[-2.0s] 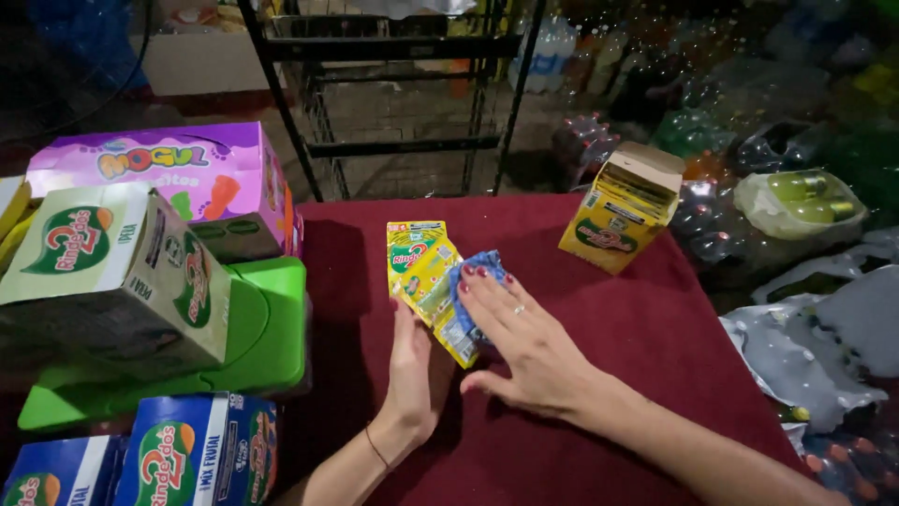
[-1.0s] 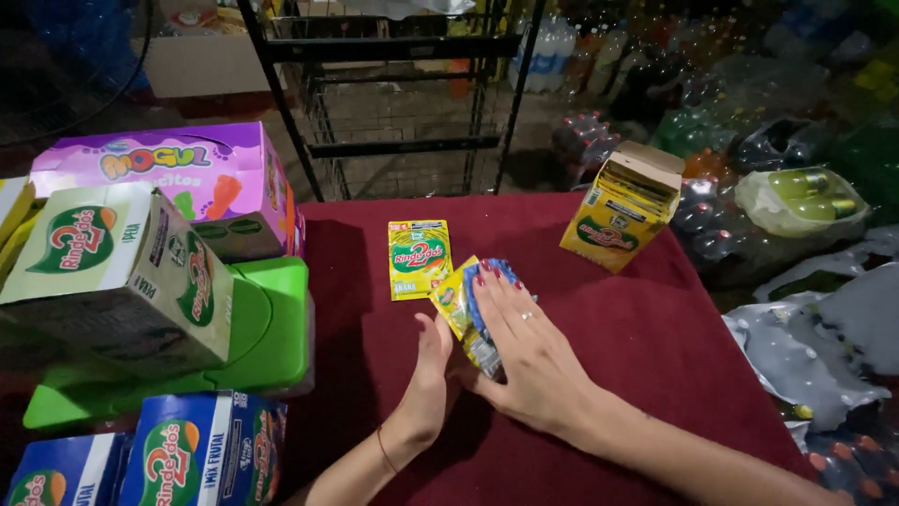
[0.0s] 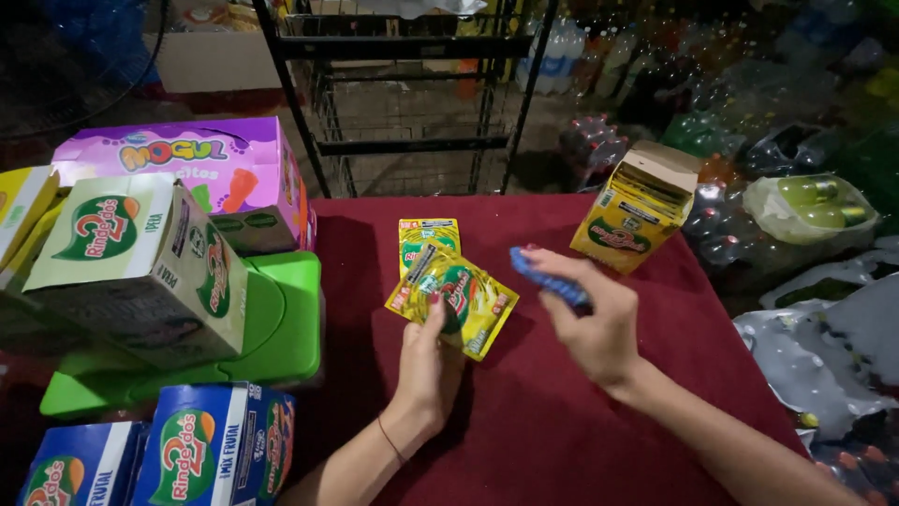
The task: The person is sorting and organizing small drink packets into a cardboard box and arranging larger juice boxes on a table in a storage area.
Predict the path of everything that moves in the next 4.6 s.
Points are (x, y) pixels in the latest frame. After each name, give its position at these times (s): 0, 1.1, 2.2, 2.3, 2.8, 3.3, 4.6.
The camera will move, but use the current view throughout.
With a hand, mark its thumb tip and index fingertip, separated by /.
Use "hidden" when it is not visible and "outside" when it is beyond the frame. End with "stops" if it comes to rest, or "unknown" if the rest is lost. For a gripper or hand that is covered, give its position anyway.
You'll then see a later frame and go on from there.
blue patterned cloth: (551, 278) (483, 324) (491, 297) (480, 309) (480, 305) (494, 283) (524, 316)
yellow drink packet: (452, 299) (437, 291) (459, 298) (469, 292) (459, 290) (494, 353) (643, 166)
left hand: (443, 299)/(462, 289) (422, 293)/(453, 280) (415, 294)/(455, 268) (412, 298)/(450, 272) (414, 299)/(453, 271) (441, 299)/(495, 277) (467, 321)/(478, 294)
right hand: (540, 293)/(536, 261) (492, 366)/(460, 353) (497, 352)/(463, 309) (484, 372)/(451, 327) (486, 367)/(452, 317) (499, 336)/(466, 290) (656, 190)/(663, 172)

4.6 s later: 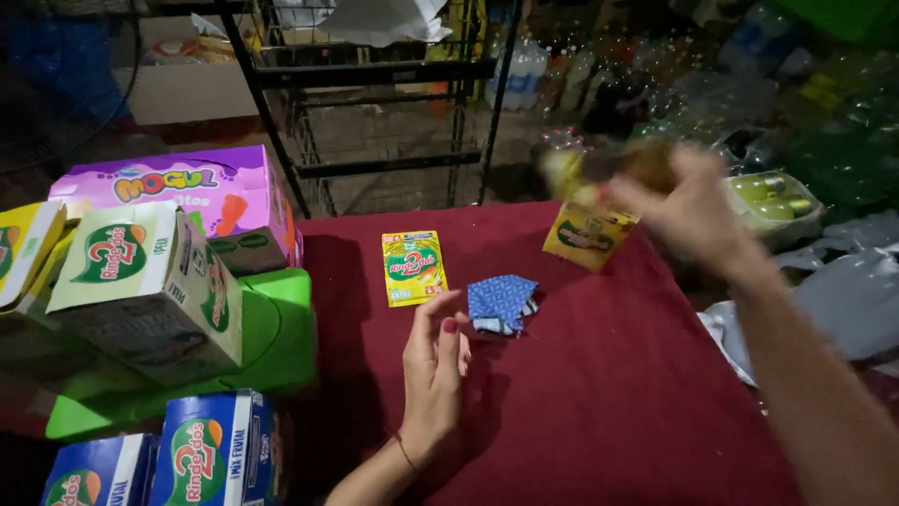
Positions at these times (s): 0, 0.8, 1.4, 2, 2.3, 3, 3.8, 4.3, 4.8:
blue patterned cloth: (501, 304) (501, 304) (501, 304) (501, 304) (501, 304) (501, 304) (493, 293) (491, 294) (463, 320)
yellow drink packet: (597, 171) (604, 193) hidden hidden hidden hidden hidden hidden hidden
yellow drink packet: (414, 267) (414, 267) (414, 267) (414, 267) (413, 263) (465, 288) (434, 298) (441, 298) (423, 309)
left hand: (450, 320)/(459, 296) (445, 321)/(461, 299) (446, 320)/(464, 299) (438, 316)/(459, 298) (437, 315)/(465, 307) (457, 307)/(469, 304) (427, 310)/(429, 290) (437, 304)/(431, 299) (425, 298)/(448, 294)
right hand: (610, 191)/(615, 175) (594, 176)/(581, 170) (551, 178)/(574, 189) (445, 301)/(435, 294) (441, 300)/(428, 292) (487, 305)/(490, 285) (513, 319)/(496, 285) (502, 318)/(501, 285) (478, 353)/(466, 319)

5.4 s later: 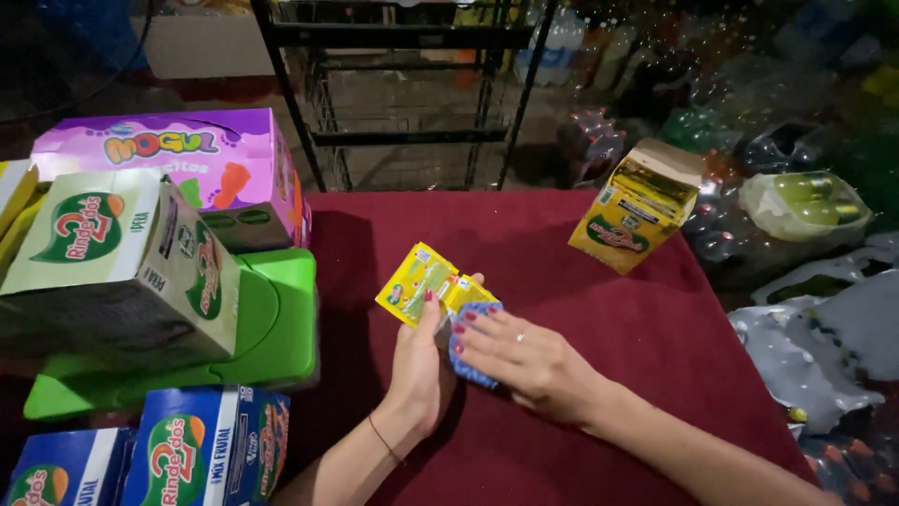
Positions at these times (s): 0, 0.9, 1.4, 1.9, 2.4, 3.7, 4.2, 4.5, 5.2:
blue patterned cloth: (476, 343) (458, 358) (462, 339) (489, 299) (474, 317) (500, 327) (493, 323) (466, 355) (494, 297)
yellow drink packet: (435, 291) (431, 295) (440, 290) (459, 310) (498, 326) (433, 294) (431, 293) (448, 292) (470, 305)
left hand: (433, 292)/(470, 281) (415, 288)/(465, 274) (411, 287)/(475, 272) (410, 294)/(478, 270) (429, 302)/(516, 285) (432, 291)/(460, 278) (414, 279)/(452, 273) (398, 290)/(455, 270) (414, 298)/(485, 286)
right hand: (490, 364)/(462, 354) (479, 393)/(448, 374) (451, 416)/(448, 333) (465, 403)/(478, 287) (460, 432)/(457, 302) (516, 337)/(491, 317) (509, 350)/(480, 316) (489, 372)/(449, 344) (510, 330)/(482, 281)

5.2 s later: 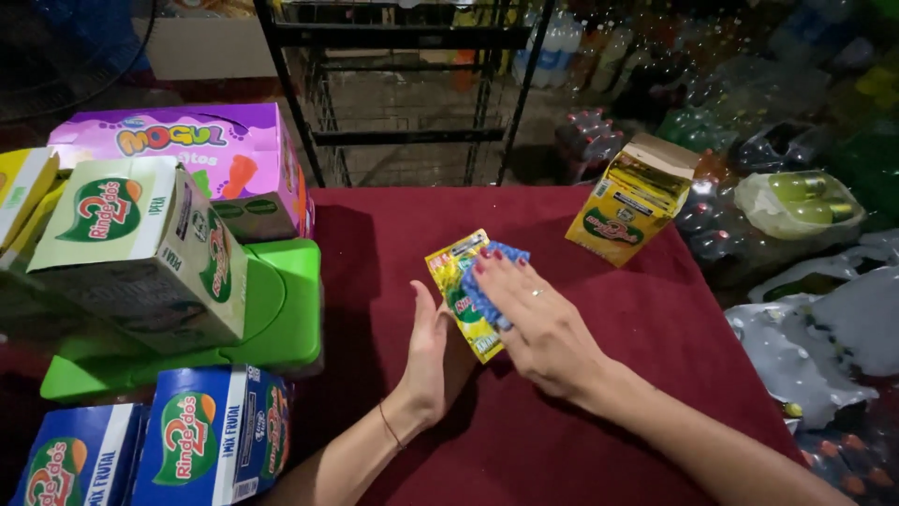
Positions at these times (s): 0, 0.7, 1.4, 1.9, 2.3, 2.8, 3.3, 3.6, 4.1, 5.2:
blue patterned cloth: (490, 281) (483, 285) (513, 304) stops
yellow drink packet: (468, 294) (489, 344) (518, 351) (668, 145) (677, 151) hidden hidden hidden hidden hidden
small yellow drink-packet box: (631, 205) (631, 205) (631, 205) (631, 205) (631, 205) (631, 205) (631, 205) (627, 205) (618, 210) (651, 182)
left hand: (414, 288)/(483, 278) (424, 280)/(508, 282) (518, 333)/(511, 316) (466, 316)/(475, 286) (462, 317)/(480, 290) (466, 315)/(483, 288) (465, 313)/(485, 290) (467, 313)/(486, 290) stops
right hand: (507, 320)/(479, 272) (496, 328)/(467, 280) (527, 346)/(507, 250) (693, 167)/(676, 124) (689, 168)/(676, 157) (572, 174)/(592, 192) (684, 121)/(712, 116) (753, 109)/(705, 125) (653, 189)/(641, 171) (682, 189)/(686, 175)

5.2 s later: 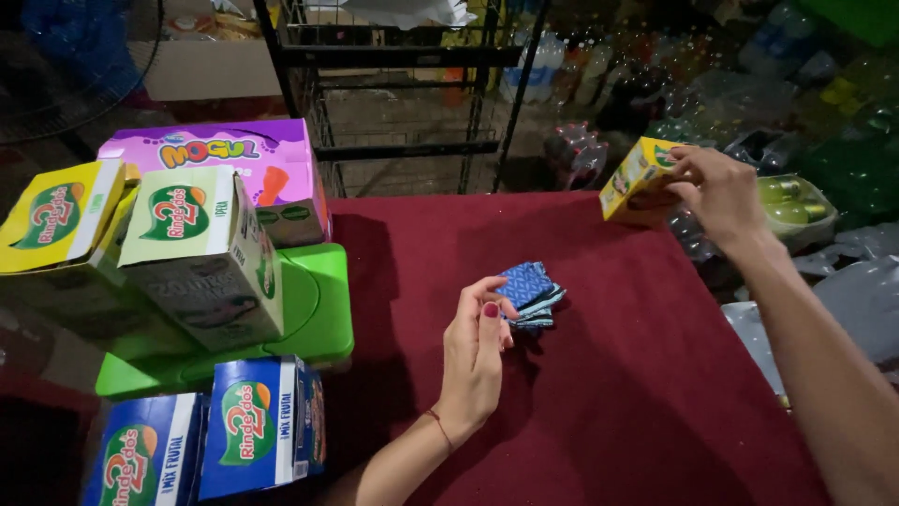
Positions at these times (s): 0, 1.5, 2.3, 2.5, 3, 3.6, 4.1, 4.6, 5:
blue patterned cloth: (530, 294) (530, 294) (527, 302) (543, 337) (581, 392) stops
small yellow drink-packet box: (645, 183) (683, 174) stops
pale green pear drink box: (205, 256) (343, 207) (473, 268) (481, 266) (555, 292) (578, 293) (608, 297) (591, 298) (634, 239)
stack of green drink packets: hidden hidden hidden hidden hidden hidden (584, 298) (574, 296) (632, 228)
left hand: (490, 302)/(508, 285) (483, 300)/(482, 290) (496, 301)/(446, 274) (502, 303)/(451, 272) (543, 342)/(511, 279) (536, 337)/(518, 264) (537, 347)/(542, 288) (546, 345)/(523, 285) (544, 335)/(508, 274)
right hand: (673, 188)/(677, 175) (341, 270)/(398, 74) (532, 309)/(506, 276) (544, 332)/(541, 315) (613, 259)/(603, 247) (582, 324)/(568, 288) (594, 241)/(601, 199) (574, 280)/(564, 276) (636, 212)/(612, 203)

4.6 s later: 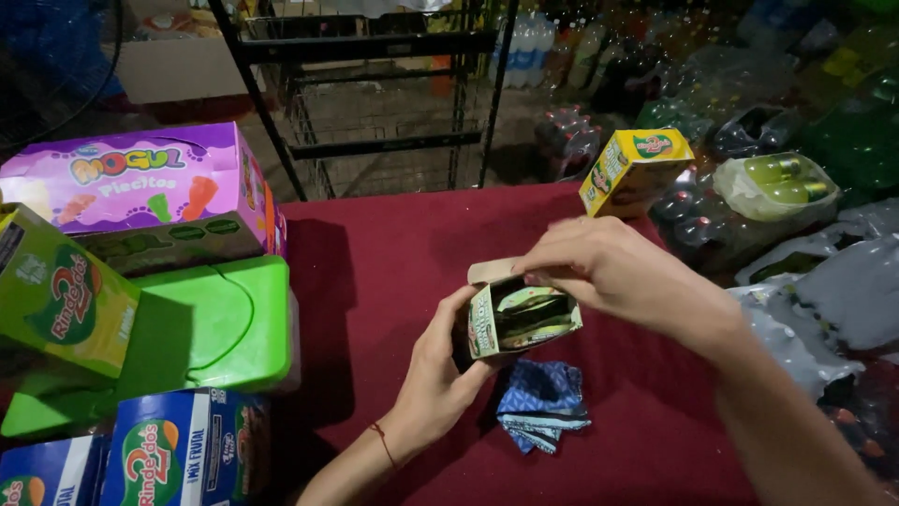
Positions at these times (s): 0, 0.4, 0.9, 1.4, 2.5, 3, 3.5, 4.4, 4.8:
pale green pear drink box: (520, 315) (573, 245) (576, 239) (575, 223) stops
stack of green drink packets: (531, 301) (598, 223) (597, 218) (591, 212) (487, 296) (439, 296) (448, 277) (407, 260) (390, 249)
left hand: (505, 354)/(480, 290) (502, 343)/(464, 279) (500, 339)/(467, 280) (497, 339)/(468, 282) (477, 324)/(454, 273) (419, 309)/(413, 279) (453, 320)/(416, 272) (483, 341)/(455, 297) (483, 333)/(422, 275)
right hand: (527, 285)/(519, 280) (602, 206)/(576, 197) (590, 192)/(579, 183) (596, 219)/(587, 205) (487, 287)/(487, 277) (446, 299)/(445, 244) (457, 285)/(462, 251) (478, 317)/(446, 290) (466, 281)/(439, 261)

